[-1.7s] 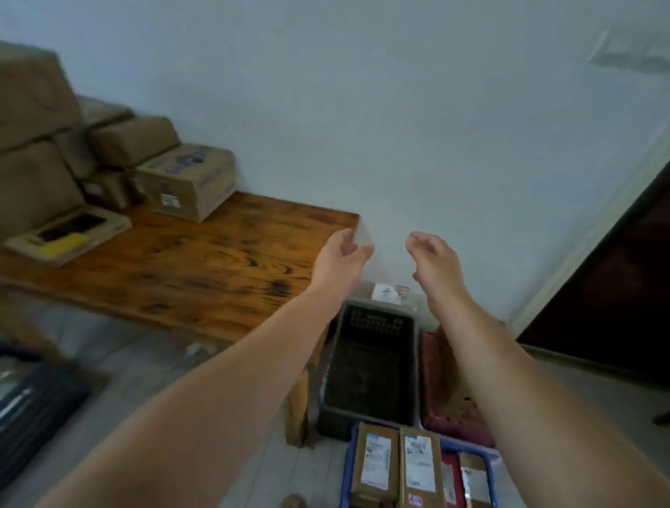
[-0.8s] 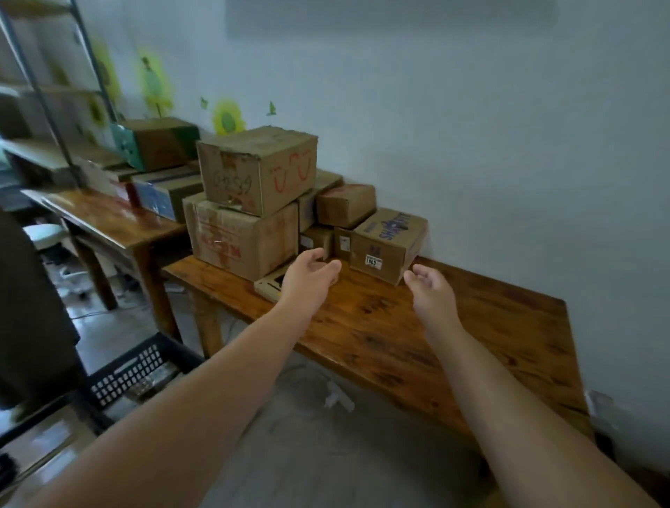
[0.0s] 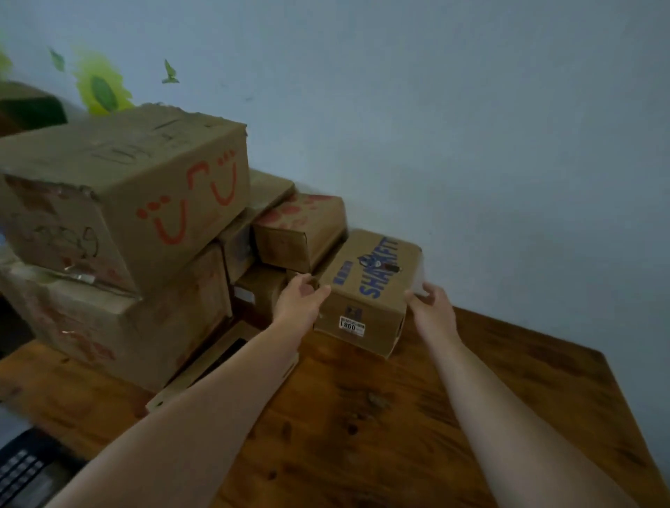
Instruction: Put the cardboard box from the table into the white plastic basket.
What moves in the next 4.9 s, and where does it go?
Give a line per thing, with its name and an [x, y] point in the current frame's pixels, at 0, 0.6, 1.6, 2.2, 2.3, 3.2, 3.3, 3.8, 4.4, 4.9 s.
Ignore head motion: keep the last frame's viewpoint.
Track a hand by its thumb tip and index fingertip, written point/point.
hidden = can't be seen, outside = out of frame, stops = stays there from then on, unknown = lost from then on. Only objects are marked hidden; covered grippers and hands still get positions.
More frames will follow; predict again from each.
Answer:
cardboard box with blue SHARKFIT print: [370, 291] [381, 302] [432, 269] [393, 307] [399, 311] [409, 324] [409, 320] [404, 270] [443, 303] [491, 406]
left hand: [326, 280]/[309, 270] [330, 277]/[321, 274] [363, 227]/[366, 228] [342, 202]/[351, 222] [343, 205]/[354, 225] [352, 224]/[355, 219] [344, 221]/[348, 229] [314, 222]/[322, 229] [363, 268]/[364, 274] [362, 362]/[366, 369]
right hand: [407, 287]/[424, 281] [390, 291]/[410, 300] [444, 249]/[456, 268] [417, 250]/[437, 245] [411, 262]/[436, 251] [433, 258]/[436, 259] [429, 264]/[432, 249] [460, 265]/[481, 276] [498, 323]/[512, 315] outside/[582, 501]

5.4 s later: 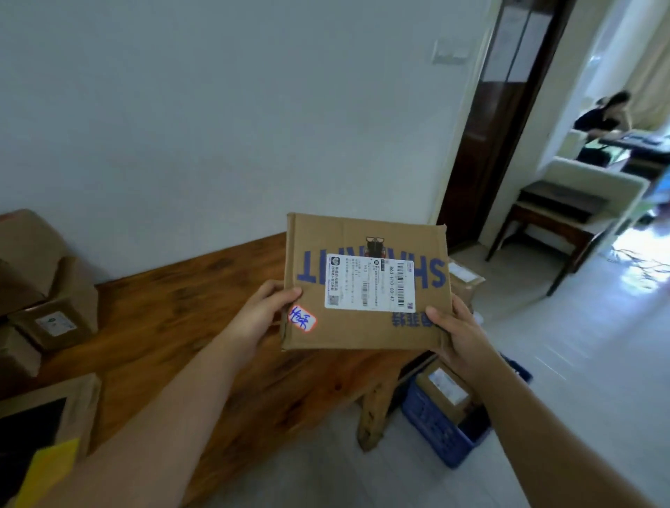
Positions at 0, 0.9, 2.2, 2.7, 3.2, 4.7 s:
cardboard box with blue SHARKFIT print: [366, 283] [456, 252] [404, 261] [404, 259] [416, 251] [426, 239]
left hand: [302, 287]/[300, 290] [461, 235]/[455, 239] [427, 237]/[424, 240] [427, 234]/[422, 244] [446, 218]/[447, 222] [484, 262]/[449, 265]
right hand: [420, 312]/[422, 290] [540, 245]/[542, 242] [459, 231]/[456, 228] [458, 229]/[456, 229] [476, 209]/[475, 208] [519, 253]/[505, 252]

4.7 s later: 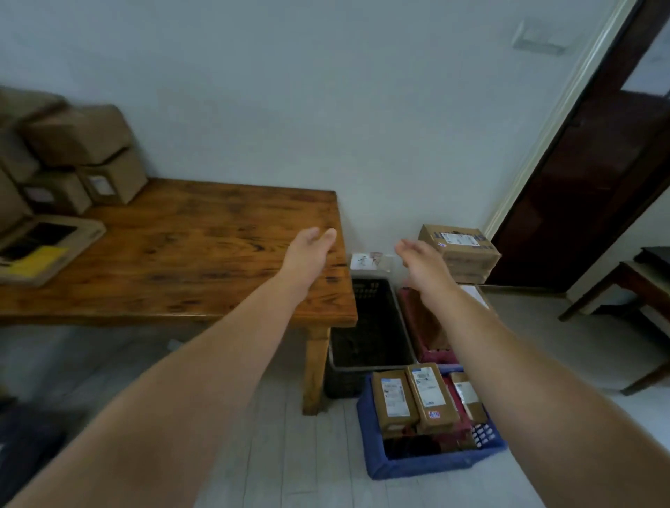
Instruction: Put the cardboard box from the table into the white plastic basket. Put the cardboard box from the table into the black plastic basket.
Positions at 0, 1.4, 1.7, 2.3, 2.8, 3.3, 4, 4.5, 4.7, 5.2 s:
large cardboard box with red smiley print: hidden outside outside outside outside outside outside outside outside [90, 188]
left hand: [332, 228]/[318, 227] outside outside outside outside outside outside outside outside [52, 122]/[68, 139]
right hand: [395, 241]/[396, 242] outside outside outside outside outside outside outside/[56, 90] [35, 122]/[82, 114] [146, 169]/[195, 156]

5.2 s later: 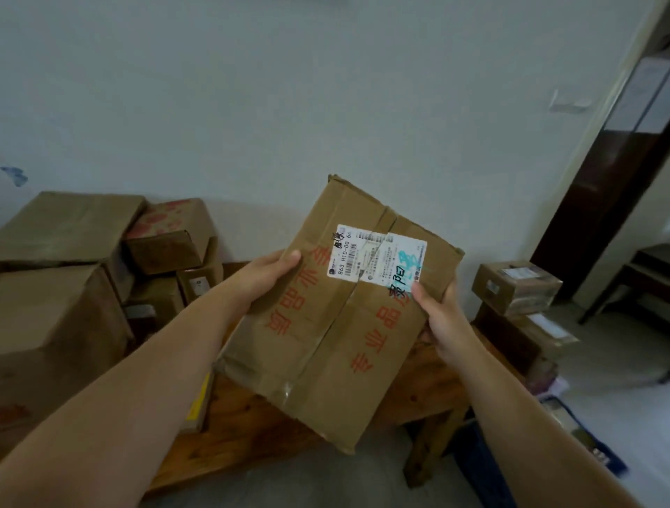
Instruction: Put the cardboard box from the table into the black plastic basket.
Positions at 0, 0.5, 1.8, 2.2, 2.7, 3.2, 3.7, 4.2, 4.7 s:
large cardboard box with red smiley print: [341, 312] [375, 305] [578, 289] [552, 279] [503, 282] [492, 283] [487, 293] [474, 307] [459, 340]
left hand: [300, 251]/[307, 264] [345, 241]/[354, 242] [552, 245]/[553, 244] [529, 245]/[526, 248] [480, 262]/[475, 263] [470, 263]/[462, 264] [466, 268]/[458, 270] [455, 282]/[449, 284] [443, 316]/[440, 319]
right hand: [408, 284]/[436, 261] [442, 281]/[464, 276] [669, 290]/outside [618, 281]/[619, 283] [551, 289]/[552, 291] [538, 286]/[539, 289] [532, 297]/[532, 300] [518, 311]/[518, 315] [498, 347]/[502, 356]

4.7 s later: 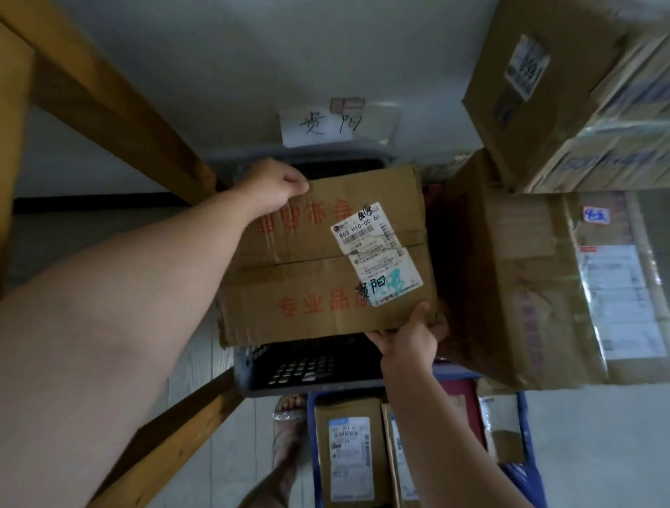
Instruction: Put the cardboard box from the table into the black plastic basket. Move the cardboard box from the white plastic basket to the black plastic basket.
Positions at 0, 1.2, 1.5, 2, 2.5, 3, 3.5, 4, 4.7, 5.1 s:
cardboard box with blue SHARKFIT print: [586, 94] [586, 94] [586, 94] [586, 94] [586, 94] [586, 94] [586, 94] [586, 94] [583, 81] [603, 67]
large cardboard box with red smiley print: [329, 257] [311, 208] [317, 226] [321, 224] [317, 223] [319, 229] [319, 231] [334, 225] stops
left hand: [310, 183]/[312, 184] [294, 136]/[294, 138] [314, 172]/[305, 145] [317, 164]/[309, 159] [338, 252]/[320, 213] [331, 264]/[319, 224] [316, 262]/[289, 231] [599, 43]/[497, 29] [642, 53]/[608, 76] [620, 157]/[571, 97]
right hand: [422, 300]/[429, 310] [396, 248]/[399, 252] [394, 268]/[395, 267] [397, 271]/[396, 265] [362, 260]/[399, 243] [347, 274]/[361, 251] [365, 258]/[371, 238] outside outside outside

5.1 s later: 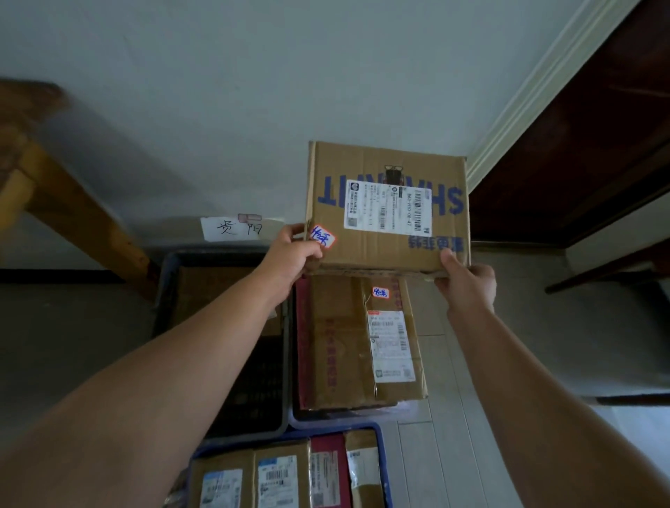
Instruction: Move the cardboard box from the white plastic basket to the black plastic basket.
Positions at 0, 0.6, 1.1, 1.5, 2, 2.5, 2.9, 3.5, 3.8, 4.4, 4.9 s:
cardboard box with blue SHARKFIT print: [388, 209] [374, 186] [374, 205] [380, 217] [360, 226] [353, 259] [347, 243] [348, 249] stops
long cardboard box with purple print and white label: [364, 341] [364, 341] [364, 341] [364, 341] [364, 341] [364, 341] [364, 341] [364, 341] [375, 382] [358, 369] [346, 363]
left hand: [322, 255]/[312, 227] [290, 203]/[282, 200] [312, 222]/[305, 220] [311, 229]/[306, 230] [299, 236]/[296, 241] [297, 263]/[296, 261] [300, 263]/[302, 253] [304, 263]/[304, 267] [328, 285]/[318, 299] [299, 299]/[285, 303] [289, 311]/[275, 311]
right hand: [443, 252]/[458, 262] [413, 224]/[431, 217] [418, 249]/[433, 242] [423, 259]/[429, 254] [408, 259]/[415, 255] [402, 281]/[402, 282] [396, 263]/[390, 258] [392, 271]/[389, 265] [396, 270]/[396, 277] [379, 313]/[382, 315] [378, 332]/[391, 308]

